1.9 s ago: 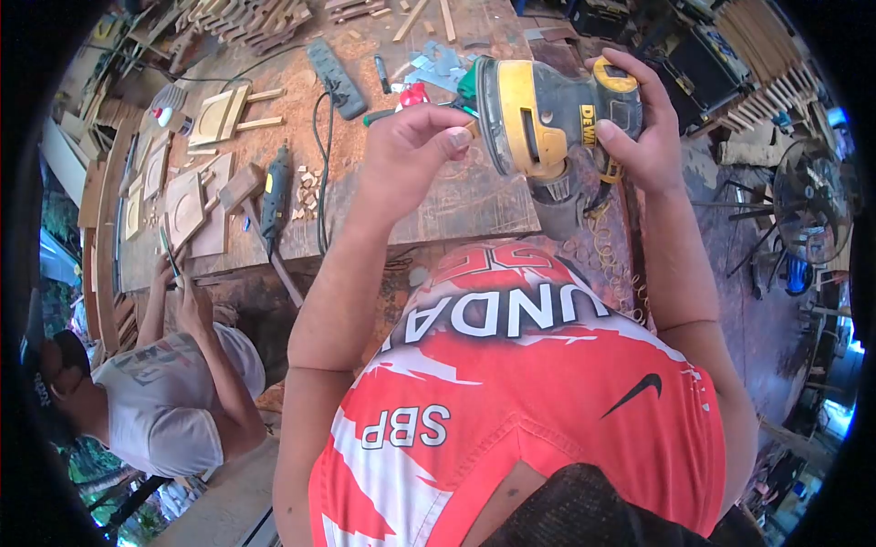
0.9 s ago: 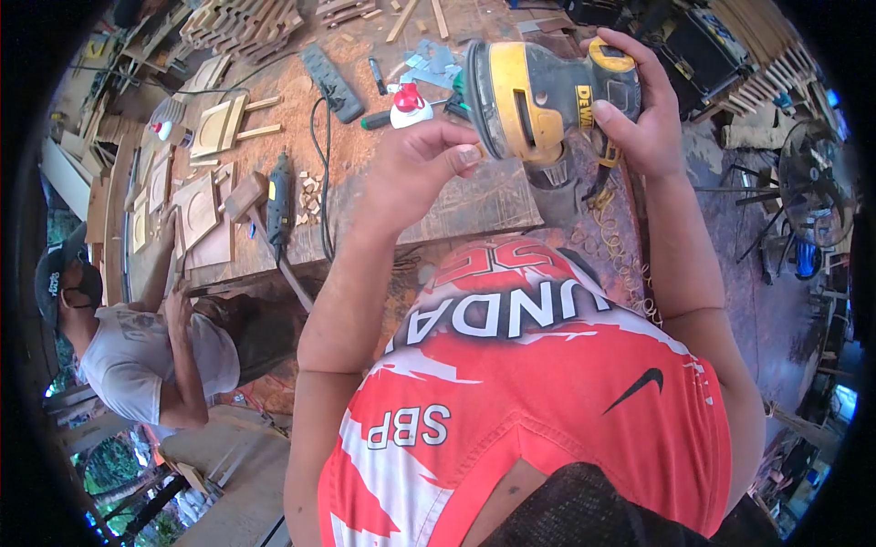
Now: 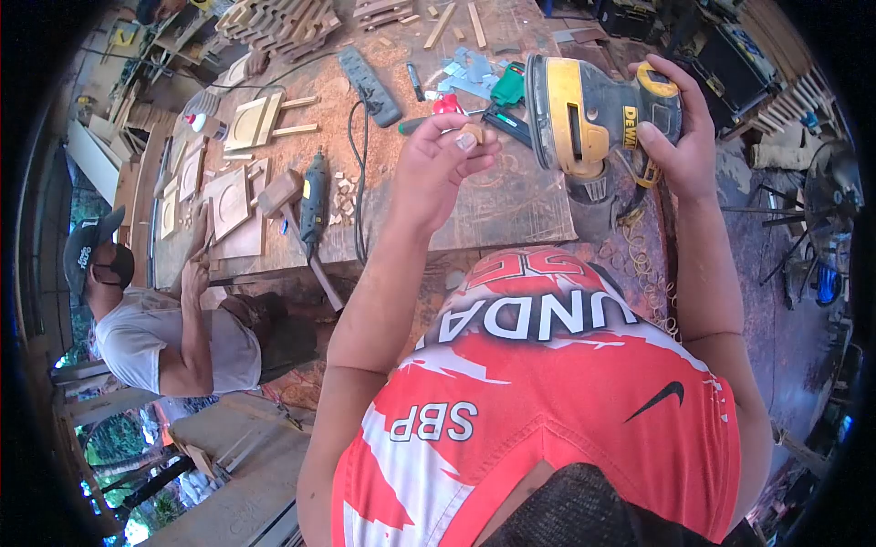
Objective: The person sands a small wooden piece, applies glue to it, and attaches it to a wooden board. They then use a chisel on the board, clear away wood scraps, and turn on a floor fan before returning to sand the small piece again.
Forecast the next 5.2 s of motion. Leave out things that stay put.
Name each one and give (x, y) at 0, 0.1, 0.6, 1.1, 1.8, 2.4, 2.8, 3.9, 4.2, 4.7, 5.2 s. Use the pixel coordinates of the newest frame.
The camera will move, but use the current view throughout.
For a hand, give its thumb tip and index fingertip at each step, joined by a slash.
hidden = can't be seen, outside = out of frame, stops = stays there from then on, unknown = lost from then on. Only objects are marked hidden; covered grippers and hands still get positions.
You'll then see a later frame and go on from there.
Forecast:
yellow DeWalt orbital sander: (598, 116) (595, 118) (575, 130) (577, 126) (563, 127) (526, 177) (503, 181) (492, 159) (483, 158) (491, 163) (505, 168)
small wooden piece: (472, 133) (469, 124) (483, 109) (497, 132) (494, 143) (370, 202) (291, 158) hidden hidden hidden hidden
left hand: (471, 135)/(473, 118) (466, 126)/(467, 111) (477, 113)/(473, 102) (489, 131)/(486, 114) (479, 147)/(478, 134) (367, 205)/(366, 199) (287, 169)/(289, 162) (255, 122)/(256, 121) (257, 127)/(258, 126) (254, 132)/(257, 129) (251, 135)/(254, 127)
right hand: (642, 122)/(650, 56) (639, 123)/(646, 59) (618, 138)/(620, 65) (620, 130)/(620, 58) (605, 127)/(603, 59) (548, 173)/(529, 119) (516, 180)/(498, 132) (504, 161)/(495, 121) (497, 156)/(488, 119) (505, 158)/(498, 119) (512, 168)/(513, 128)

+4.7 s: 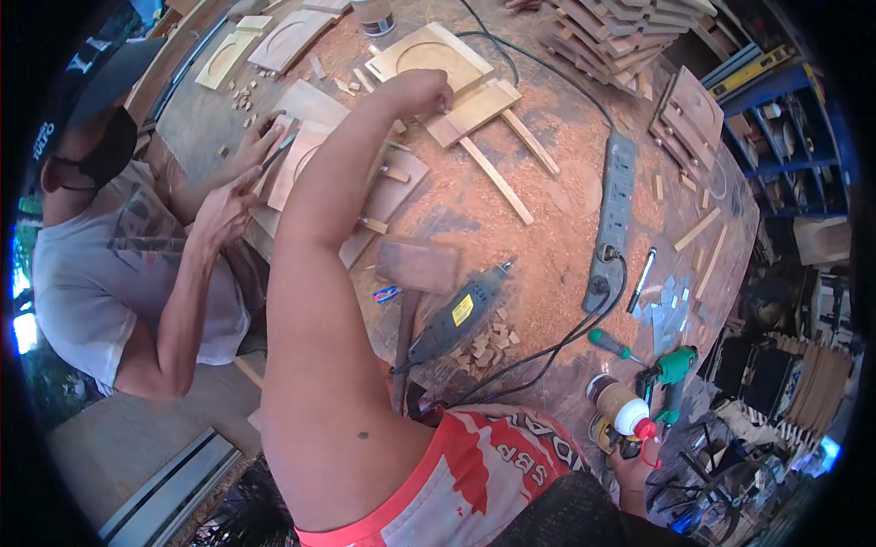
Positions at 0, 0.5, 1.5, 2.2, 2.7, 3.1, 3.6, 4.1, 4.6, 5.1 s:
small wooden piece: hidden hidden hidden hidden hidden hidden hidden hidden (431, 203) (346, 283)
left hand: (437, 102)/(444, 102) (431, 103)/(446, 97) (436, 77)/(448, 67) (431, 111)/(444, 106) (415, 64)/(427, 59) (412, 68)/(423, 61) (428, 84)/(440, 73) (438, 106)/(443, 104) (432, 212)/(436, 193) (344, 285)/(344, 271)

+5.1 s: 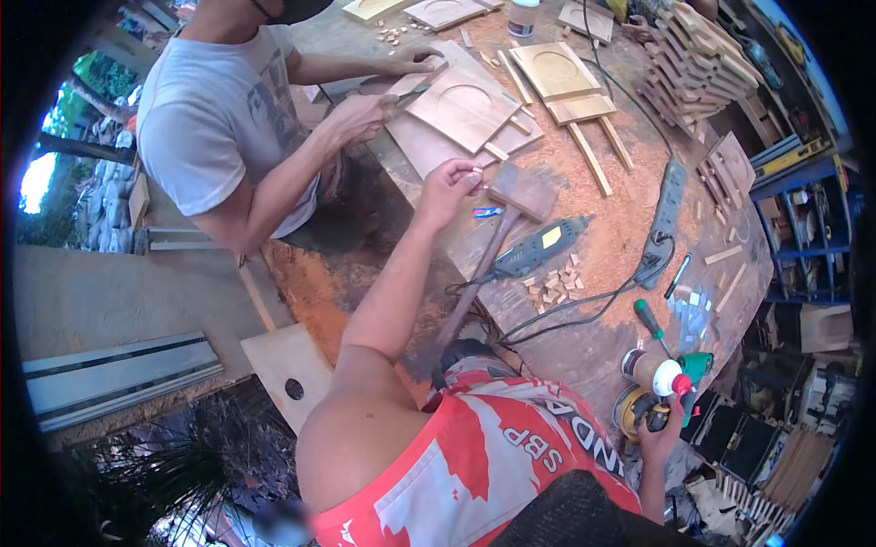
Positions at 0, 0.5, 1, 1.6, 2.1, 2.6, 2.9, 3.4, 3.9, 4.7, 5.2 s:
small wooden piece: (476, 172) (450, 188) (449, 199) (440, 201) hidden hidden hidden hidden hidden (402, 133) (406, 133)
left hand: (475, 172)/(477, 164) (457, 189)/(459, 178) (446, 201)/(458, 184) (442, 194)/(446, 191) (464, 205)/(464, 198) (471, 207)/(470, 198) (472, 208)/(472, 199) (471, 206)/(470, 199) (465, 204)/(466, 195) (404, 129)/(402, 122) (399, 123)/(395, 120)

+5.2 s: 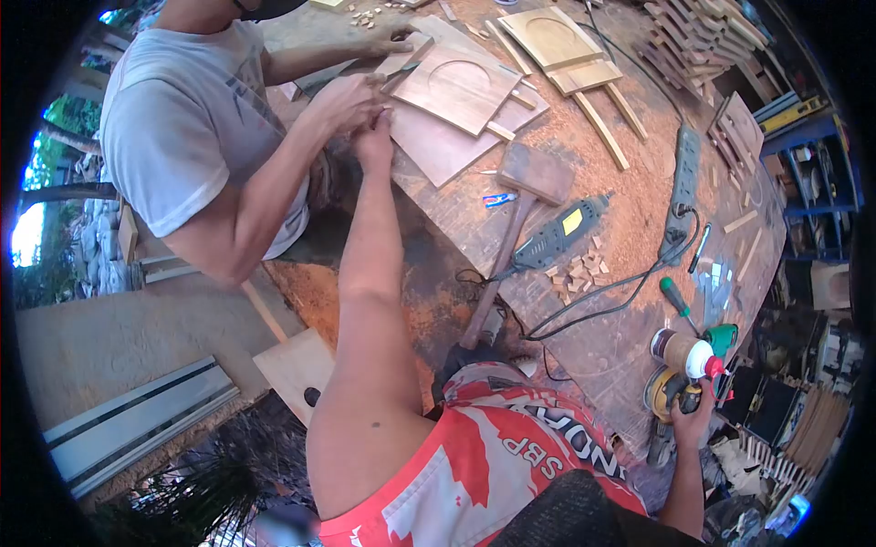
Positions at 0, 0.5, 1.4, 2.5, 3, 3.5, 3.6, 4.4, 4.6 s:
small wooden piece: (397, 121) (402, 121) hidden hidden (408, 75) (423, 87) (421, 88) hidden hidden
left hand: (387, 111)/(382, 108) (398, 118)/(399, 113) (394, 79)/(401, 74) (388, 80)/(395, 73) (409, 74)/(406, 63) (417, 85)/(419, 74) (415, 87)/(417, 76) (379, 83)/(378, 74) (389, 78)/(392, 73)

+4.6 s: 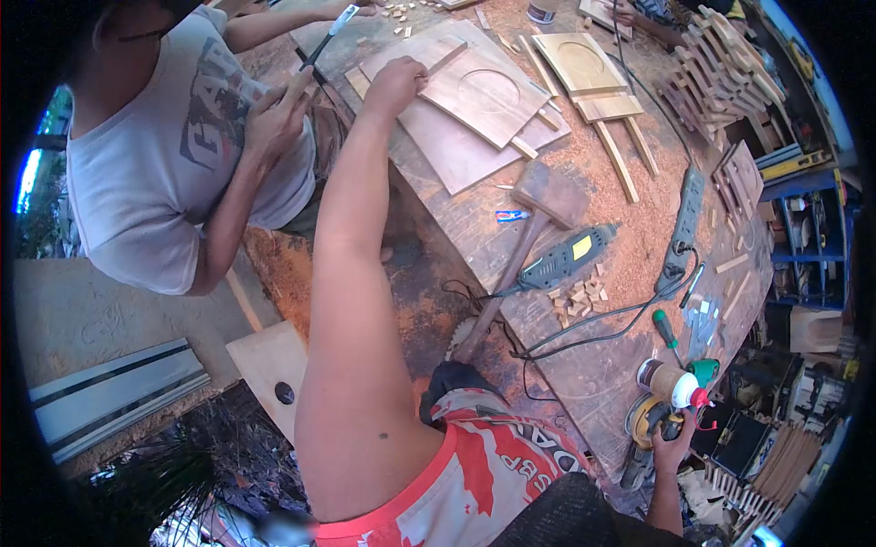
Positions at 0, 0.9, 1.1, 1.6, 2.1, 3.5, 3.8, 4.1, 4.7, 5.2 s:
left hand: (419, 75)/(423, 70) (414, 85)/(421, 75) (409, 103)/(422, 77) (419, 106)/(426, 80) (506, 303)/(514, 285) (472, 355)/(477, 346) (400, 271)/(402, 264) (361, 282)/(362, 280) (361, 276)/(360, 277) (423, 195)/(430, 185)

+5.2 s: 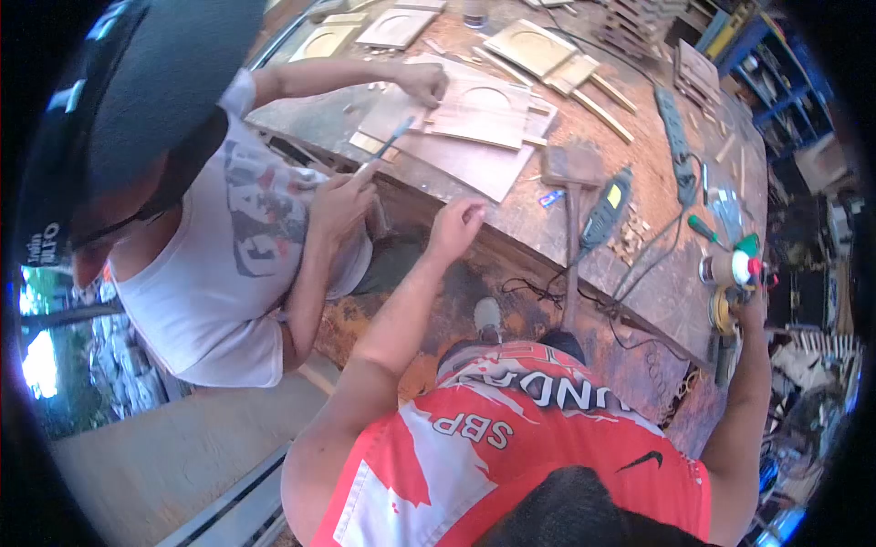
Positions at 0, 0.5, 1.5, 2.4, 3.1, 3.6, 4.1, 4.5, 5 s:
wooden mallet: (574, 182) (574, 182) (574, 182) (574, 182) (627, 139) (654, 135) (735, 172) (724, 165) (702, 142)
dark rotary tool with yellow label: (606, 209) (606, 209) (606, 209) (606, 209) (652, 169) (685, 188) (750, 192) (741, 184) (726, 181)
left hand: (481, 212)/(482, 202) (572, 268)/(582, 240) (622, 247)/(625, 200) (632, 245)/(627, 214) (645, 201)/(631, 157) (692, 216)/(679, 168) (754, 213)/(741, 182) (746, 202)/(726, 172) (721, 206)/(708, 164)

